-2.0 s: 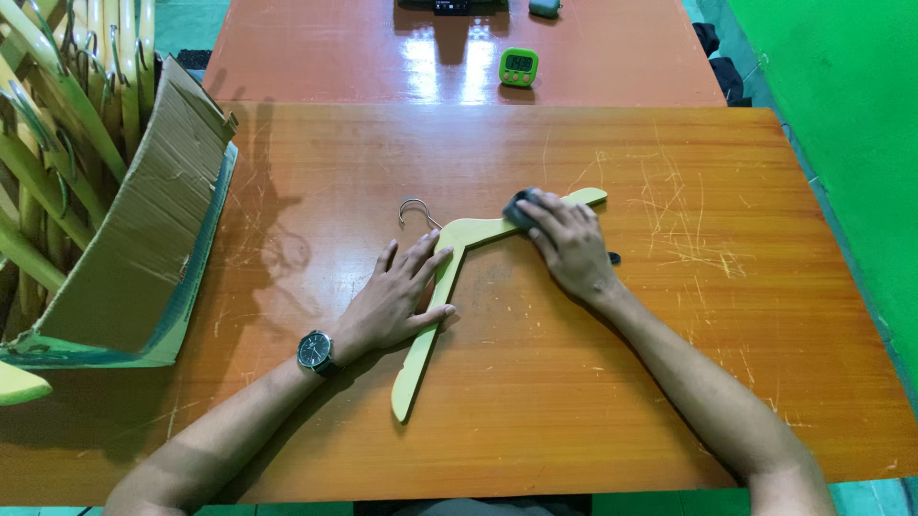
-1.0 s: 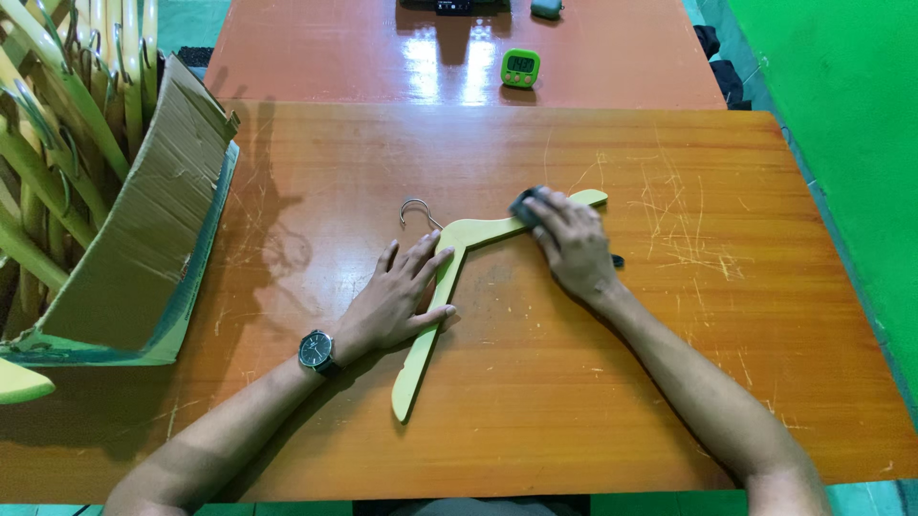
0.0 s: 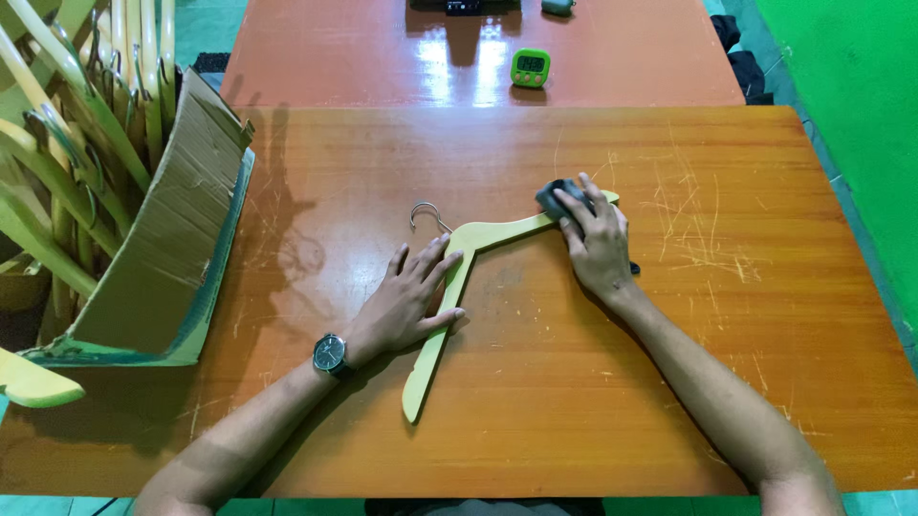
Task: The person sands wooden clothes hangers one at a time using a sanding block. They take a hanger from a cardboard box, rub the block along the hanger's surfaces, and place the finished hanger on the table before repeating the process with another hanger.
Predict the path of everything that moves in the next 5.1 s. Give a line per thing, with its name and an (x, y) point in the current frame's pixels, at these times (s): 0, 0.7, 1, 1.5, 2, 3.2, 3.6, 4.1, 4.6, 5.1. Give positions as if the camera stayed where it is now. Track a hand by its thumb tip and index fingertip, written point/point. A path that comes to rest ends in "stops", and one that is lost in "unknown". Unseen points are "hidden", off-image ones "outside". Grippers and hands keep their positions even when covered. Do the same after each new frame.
gray and green sanding block: (565, 205) (564, 209) (562, 208) (553, 214) (523, 233) (485, 267) (481, 269) (504, 240) (535, 217) (537, 216)
right hand: (562, 221)/(559, 190) (560, 225)/(557, 195) (557, 228)/(556, 198) (546, 231)/(545, 202) (530, 257)/(523, 226) (496, 292)/(479, 265) (496, 294)/(477, 267) (513, 261)/(504, 227) (533, 235)/(531, 202) (530, 235)/(529, 202)

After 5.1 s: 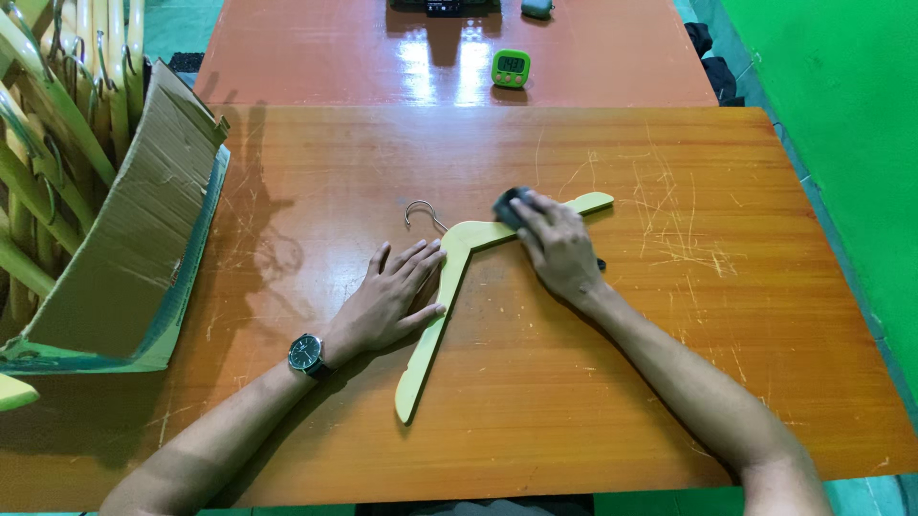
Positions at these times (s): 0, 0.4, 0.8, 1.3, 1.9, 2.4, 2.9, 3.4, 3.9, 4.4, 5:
gray and green sanding block: (521, 214) (517, 214) (517, 213) (504, 223) (512, 217) (497, 225) (480, 246) (482, 241) (495, 228) (496, 226) (483, 243)
right hand: (514, 232)/(513, 200) (515, 235)/(513, 202) (519, 234)/(518, 200) (511, 245)/(508, 207) (511, 239)/(508, 204) (501, 251)/(491, 217) (491, 271)/(475, 239) (494, 262)/(478, 232) (501, 249)/(490, 219) (500, 251)/(489, 220) (494, 263)/(480, 233)

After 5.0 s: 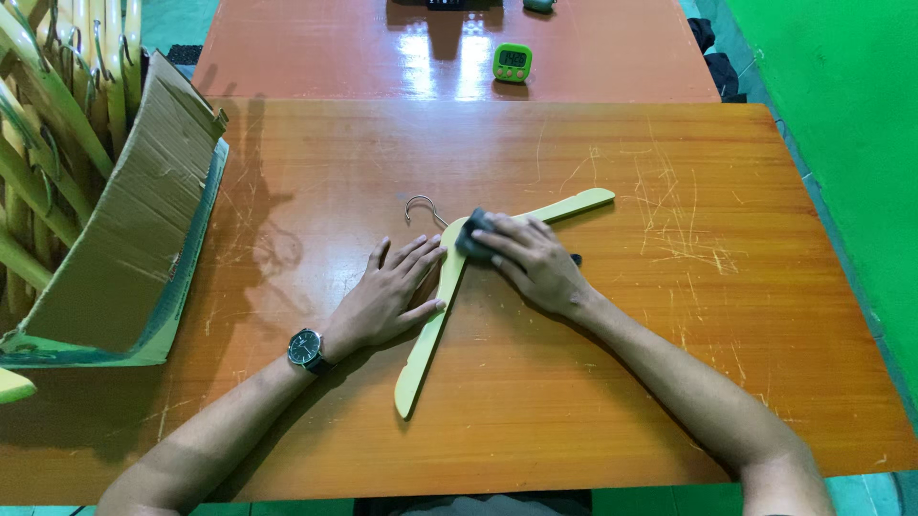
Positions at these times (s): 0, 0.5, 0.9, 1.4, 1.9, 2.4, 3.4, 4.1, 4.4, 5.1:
yellow wooden hanger: (452, 234) (459, 233) (459, 233) (461, 233) (459, 230) (461, 217) (736, 99) (759, 98) (767, 91) (754, 93)
gray and green sanding block: (483, 239) (500, 223) (499, 223) (462, 277) (468, 271) (599, 214) (656, 254) (655, 254) (655, 253) (642, 256)
left hand: (444, 304)/(439, 245) (444, 304)/(439, 245) (443, 304)/(440, 247) (422, 274)/(425, 235) (427, 276)/(427, 242) (432, 315)/(440, 269) (644, 166)/(672, 138) (679, 153)/(693, 133) (661, 167)/(683, 135) (672, 170)/(684, 146)
right hand: (495, 260)/(481, 230) (504, 244)/(495, 213) (503, 245)/(495, 215) (469, 304)/(451, 280) (474, 291)/(460, 267) (603, 232)/(598, 201) (650, 282)/(643, 249) (646, 284)/(640, 249) (646, 285)/(641, 250) (633, 286)/(629, 253)

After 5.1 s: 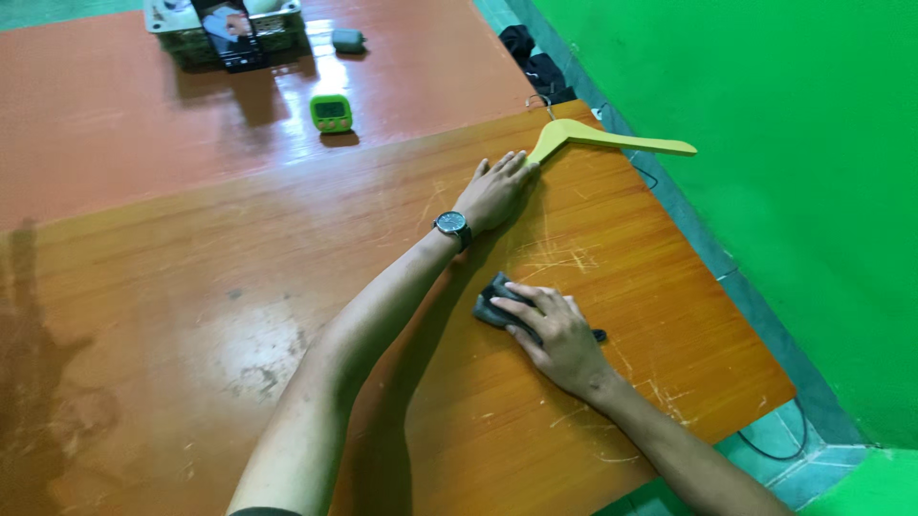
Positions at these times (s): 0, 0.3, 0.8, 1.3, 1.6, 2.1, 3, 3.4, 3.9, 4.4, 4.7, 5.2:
yellow wooden hanger: (559, 130) (564, 117) (566, 111) (536, 166) stops
gray and green sanding block: (506, 305) (510, 305) (509, 306) (460, 326) (464, 358) (464, 358) (464, 358) (464, 358) (464, 358) (464, 358) (464, 358) (450, 346)
yellow wooden hanger: outside outside outside outside outside outside hidden outside (326, 214) (367, 255) (361, 260) (348, 272)
left hand: (528, 189)/(534, 163) (529, 172)/(532, 151) (522, 182)/(528, 150) (389, 322)/(388, 282) (274, 416)/(268, 367) (264, 442)/(264, 412) (281, 430)/(274, 384) (288, 432)/(285, 385) (289, 428)/(298, 398) (282, 430)/(269, 385) (285, 432)/(269, 389) (268, 428)/(273, 375)
right hand: (512, 330)/(498, 298) (514, 332)/(500, 298) (513, 331)/(502, 297) (453, 334)/(442, 298) (217, 386)/(184, 359) outside unknown

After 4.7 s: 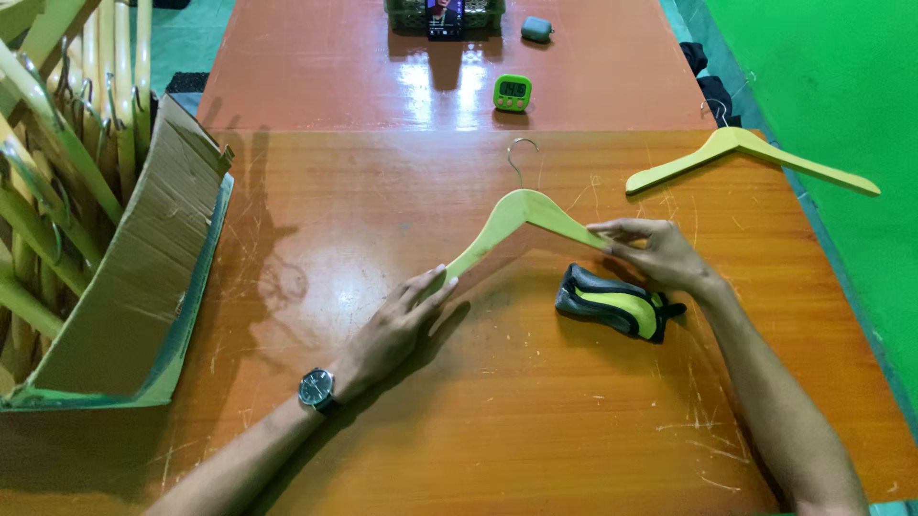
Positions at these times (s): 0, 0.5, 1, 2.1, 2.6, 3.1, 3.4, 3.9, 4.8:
gray and green sanding block: (614, 305) (598, 290) (524, 319) (484, 308) (480, 315) (481, 315) (478, 316) (486, 293) (508, 261)
yellow wooden hanger: (524, 205) (515, 211) (512, 218) (525, 235) (525, 233) (526, 232) (527, 232) (529, 237) (534, 237)
left hand: (453, 318)/(450, 281) (430, 318)/(447, 274) (434, 320)/(448, 286) (466, 341)/(456, 293) (463, 339)/(460, 304) (458, 318)/(451, 290) (454, 318)/(454, 298) (454, 342)/(459, 296) (463, 353)/(447, 278)
right hand: (606, 247)/(593, 225) (600, 302)/(591, 264) (529, 333)/(511, 310) (485, 327)/(479, 297) (478, 345)/(490, 320) (480, 337)/(468, 309) (481, 341)/(463, 307) (493, 311)/(476, 287) (510, 283)/(495, 255)

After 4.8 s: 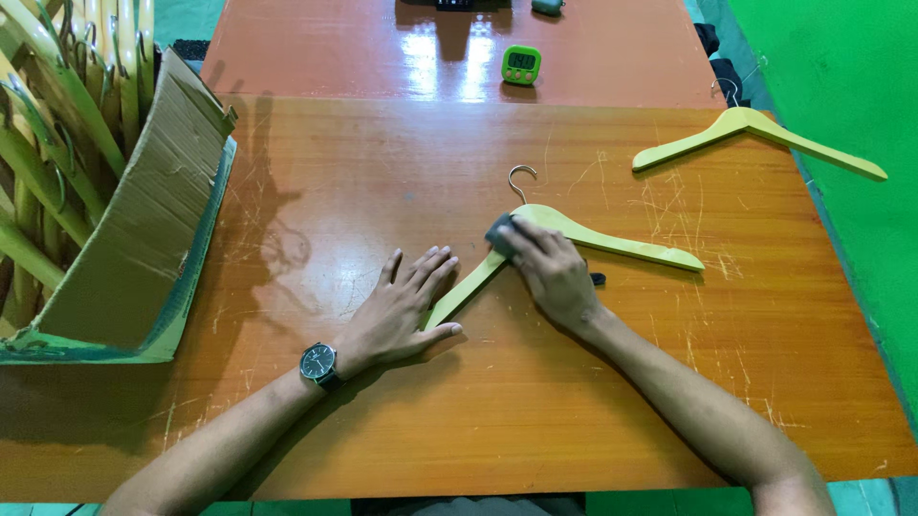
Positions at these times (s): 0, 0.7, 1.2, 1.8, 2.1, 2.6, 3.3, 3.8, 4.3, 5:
gray and green sanding block: (511, 239) (497, 250) (488, 263) (477, 281) (471, 293) (473, 282) (462, 303) (465, 299) (478, 270) (476, 275)
right hand: (511, 261)/(498, 233) (502, 270)/(488, 240) (496, 285)/(481, 258) (489, 297)/(472, 272) (484, 318)/(463, 290) (482, 303)/(464, 275) (477, 324)/(457, 297) (477, 317)/(456, 291) (487, 290)/(474, 261) (488, 296)/(472, 263)

